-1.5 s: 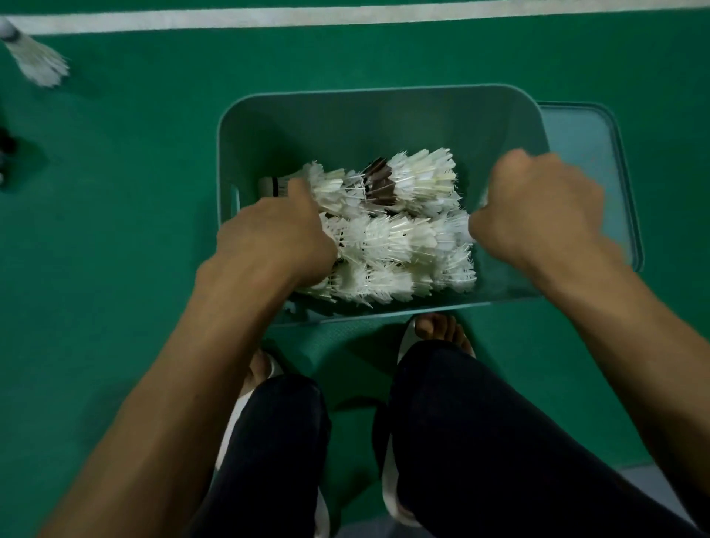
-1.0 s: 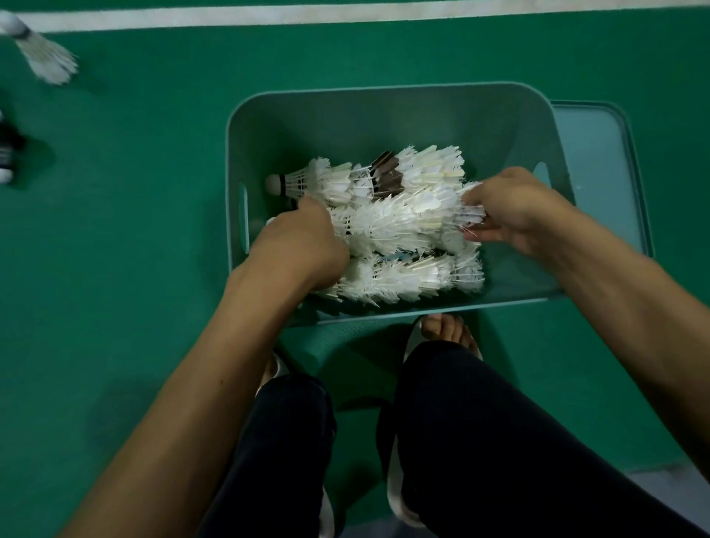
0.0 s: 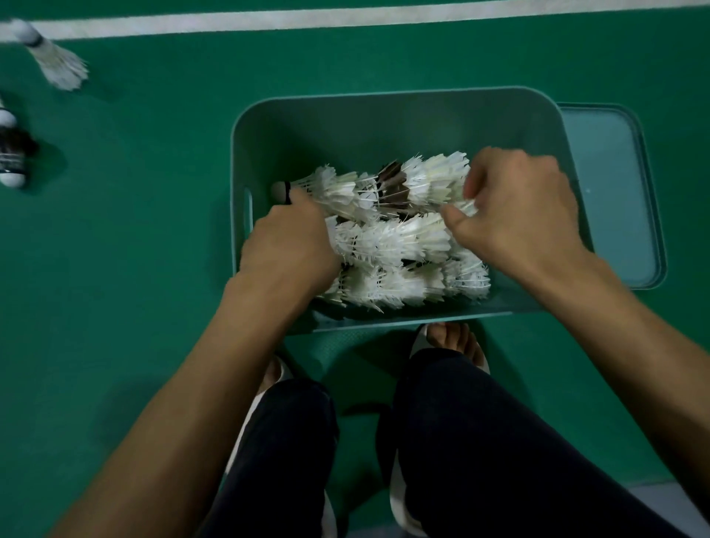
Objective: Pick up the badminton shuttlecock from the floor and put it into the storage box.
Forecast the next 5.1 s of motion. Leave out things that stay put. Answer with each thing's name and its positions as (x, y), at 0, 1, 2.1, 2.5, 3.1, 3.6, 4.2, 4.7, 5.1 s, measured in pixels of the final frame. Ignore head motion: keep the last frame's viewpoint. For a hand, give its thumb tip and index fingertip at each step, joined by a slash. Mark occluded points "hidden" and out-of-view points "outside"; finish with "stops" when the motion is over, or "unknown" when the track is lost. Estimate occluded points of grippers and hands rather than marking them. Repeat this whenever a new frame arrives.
stack of white shuttlecocks: (388, 240) (381, 237) hidden hidden hidden (352, 257) stops
black shuttlecock: (16, 155) (16, 155) (16, 155) (83, 156) (48, 34) (365, 235) (311, 295) (292, 310) (292, 310)
white shuttlecock: hidden hidden outside outside outside (165, 48) (265, 87) (315, 135) (332, 174)
white shuttlecock: hidden outside outside outside (31, 86) (258, 78) (325, 116) (358, 163) (354, 202)
left hand: (321, 252)/(299, 214) (331, 271)/(359, 271) outside outside (25, 103)/(24, 115) (264, 120)/(228, 110) (324, 157)/(310, 149) (365, 202)/(340, 197) (368, 244)/(350, 234)
right hand: (440, 208)/(466, 196) (415, 247)/(429, 246) outside/(21, 136) (37, 142)/(47, 131) (4, 7)/outside (386, 214)/(415, 201) (339, 270)/(336, 263) (426, 169)/(421, 139) (343, 222)/(388, 234)

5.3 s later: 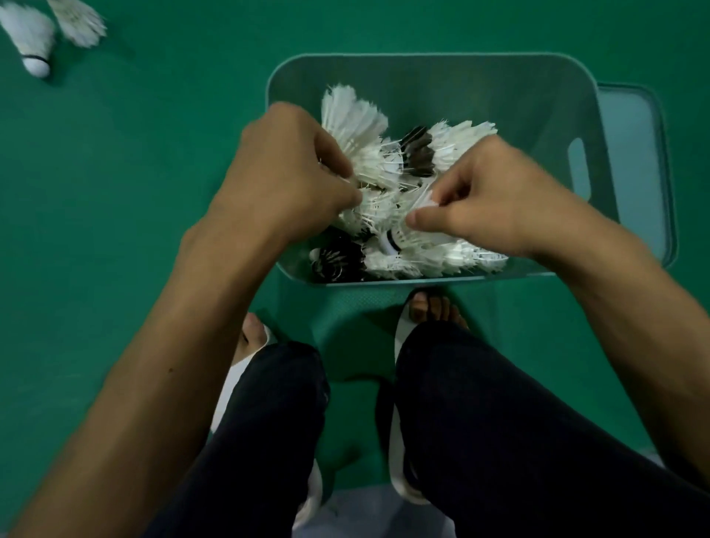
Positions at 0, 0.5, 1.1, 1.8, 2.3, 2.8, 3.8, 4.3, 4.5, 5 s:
stack of white shuttlecocks: (388, 209) (388, 209) (388, 209) (388, 209) (388, 209) (416, 207) (424, 204) (418, 202) (415, 199) (416, 194)
black shuttlecock: (336, 260) (336, 260) (329, 272) (342, 269) (353, 266) (342, 255) stops
white shuttlecock: (351, 124) (362, 139) (390, 247) (390, 253) (394, 257) (397, 252) stops
white shuttlecock: (414, 225) (357, 254) (359, 261) (372, 252) (377, 258) stops
left hand: (366, 191)/(355, 177) (374, 175)/(360, 178) (333, 221)/(340, 210) (338, 231)/(344, 216) (332, 213)/(339, 200) (322, 178)/(324, 173) (355, 208)/(358, 198) (357, 225)/(341, 207) (327, 191)/(329, 187) (337, 199)/(329, 186)
right hand: (403, 218)/(429, 232) (416, 182)/(410, 186) (401, 248)/(421, 257) (410, 258)/(408, 259) (411, 273)/(422, 268) (477, 217)/(475, 174) (469, 214)/(477, 182) (468, 212)/(472, 176) (471, 202)/(476, 170) (470, 201)/(477, 176)

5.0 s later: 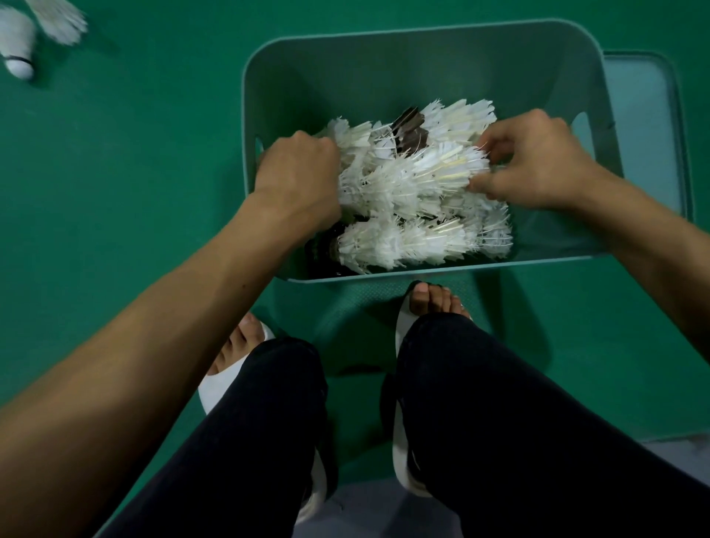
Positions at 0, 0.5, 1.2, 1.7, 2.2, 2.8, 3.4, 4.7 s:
black shuttlecock: (324, 251) (324, 251) (324, 251) hidden hidden hidden (342, 244) (327, 245)
white shuttlecock: (372, 244) (372, 244) (372, 244) (361, 234) (367, 235) (366, 233) (377, 234) (381, 237)
left hand: (327, 190)/(318, 176) (306, 175)/(312, 172) (302, 173)/(309, 166) (312, 232)/(315, 232) (317, 210)/(321, 204) (316, 208)/(323, 210) (329, 227)/(338, 220) (252, 101)/(240, 100)
right hand: (468, 185)/(474, 158) (471, 175)/(477, 160) (460, 187)/(480, 159) (378, 229)/(381, 224) (389, 237)/(388, 229) (372, 238)/(384, 234) (396, 239)/(387, 236) (352, 94)/(381, 119)

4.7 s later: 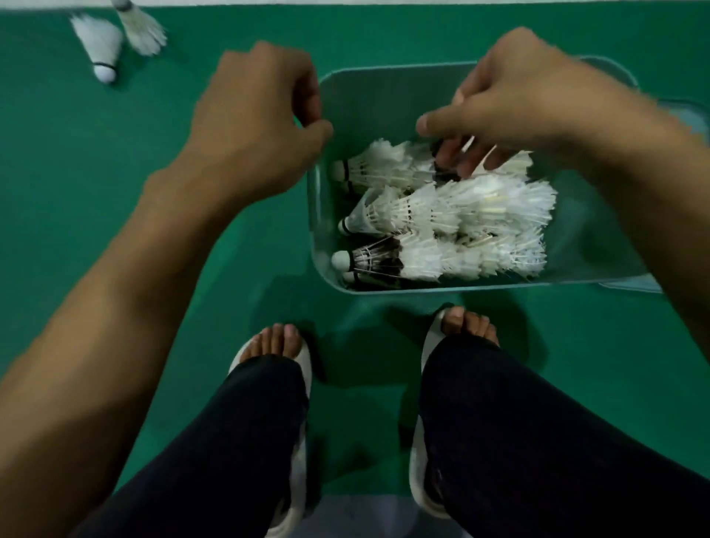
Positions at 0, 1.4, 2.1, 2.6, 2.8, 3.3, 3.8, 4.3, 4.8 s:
white shuttlecock: (100, 47) (100, 47) (100, 47) (100, 47) (100, 47) (100, 47) (99, 43) outside (460, 136)
frayed white shuttlecock: (141, 27) (141, 27) (141, 27) (141, 27) (141, 27) (141, 27) (137, 29) outside (520, 175)
left hand: (325, 124)/(315, 122) (380, 206)/(367, 187) (353, 184)/(366, 171) (315, 107)/(316, 95) (255, 84)/(250, 79) (169, 147)/(151, 130) (120, 76)/(122, 63) (200, 19)/(168, 42) (469, 153)/(431, 152)
right hand: (418, 125)/(440, 148) (514, 203)/(527, 193) (507, 203)/(516, 183) (476, 90)/(494, 96) outside/(327, 1) (176, 79)/(194, 70) (147, 51)/(115, 25) outside (550, 185)/(545, 189)

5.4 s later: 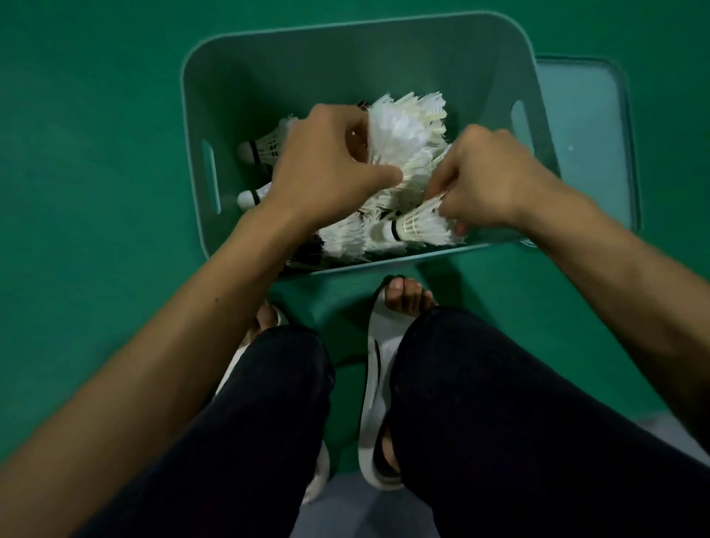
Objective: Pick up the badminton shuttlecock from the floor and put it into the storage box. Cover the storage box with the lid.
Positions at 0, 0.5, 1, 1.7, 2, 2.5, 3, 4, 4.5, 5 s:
teal storage box: (371, 142) (371, 142) (371, 142) (371, 142) (371, 142) (371, 142) (371, 142) (372, 143) (376, 86) (370, 174)
teal box lid: (582, 146) (582, 146) (582, 146) (582, 146) (582, 146) (582, 146) (582, 146) (582, 146) (582, 146) (601, 147)
stack of white shuttlecocks: (388, 194) (388, 194) (388, 194) (388, 194) (388, 194) (388, 194) (383, 177) (349, 136) stops
white shuttlecock: (394, 135) (340, 123) (324, 123) (410, 149) (431, 191) (383, 233) (384, 231) (385, 228) hidden hidden
frayed white shuttlecock: (423, 225) (381, 227) (378, 236) (363, 242) (363, 242) hidden hidden hidden hidden hidden
left hand: (402, 171)/(372, 158) (360, 152)/(334, 147) (344, 150)/(315, 151) (420, 177)/(393, 158) (385, 185)/(366, 163) (373, 241)/(372, 200) (367, 233)/(370, 202) (220, 189)/(234, 99) (251, 107)/(247, 30) (489, 191)/(526, 146)
right hand: (450, 209)/(427, 208) (389, 206)/(387, 212) (387, 234)/(392, 221) (398, 138)/(421, 143) (432, 176)/(439, 179) (381, 226)/(396, 229) (447, 161)/(475, 117) (527, 144)/(522, 145) (584, 94)/(537, 121) (520, 225)/(525, 226)

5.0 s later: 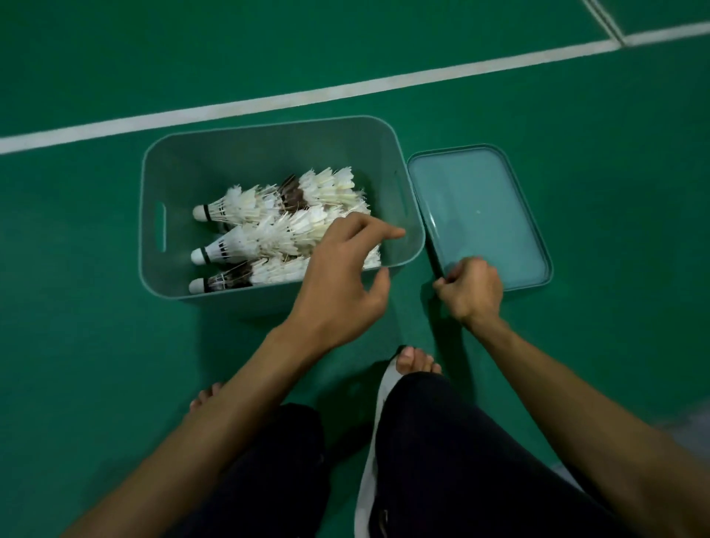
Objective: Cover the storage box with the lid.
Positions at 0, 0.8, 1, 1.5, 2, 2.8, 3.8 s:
teal box lid: (479, 216) (294, 8) (248, 133) (286, 209) (277, 200) (283, 187) (284, 197)
left hand: (380, 269)/(397, 233) (183, 184)/(101, 127) (105, 222)/(73, 204) (172, 263)/(153, 248) (140, 243)/(136, 272) (144, 215)/(143, 248) (248, 225)/(209, 163)
right hand: (443, 282)/(448, 282) outside (429, 31)/outside (393, 188)/(406, 167) (394, 165)/(387, 158) (415, 188)/(416, 189) (340, 196)/(352, 144)

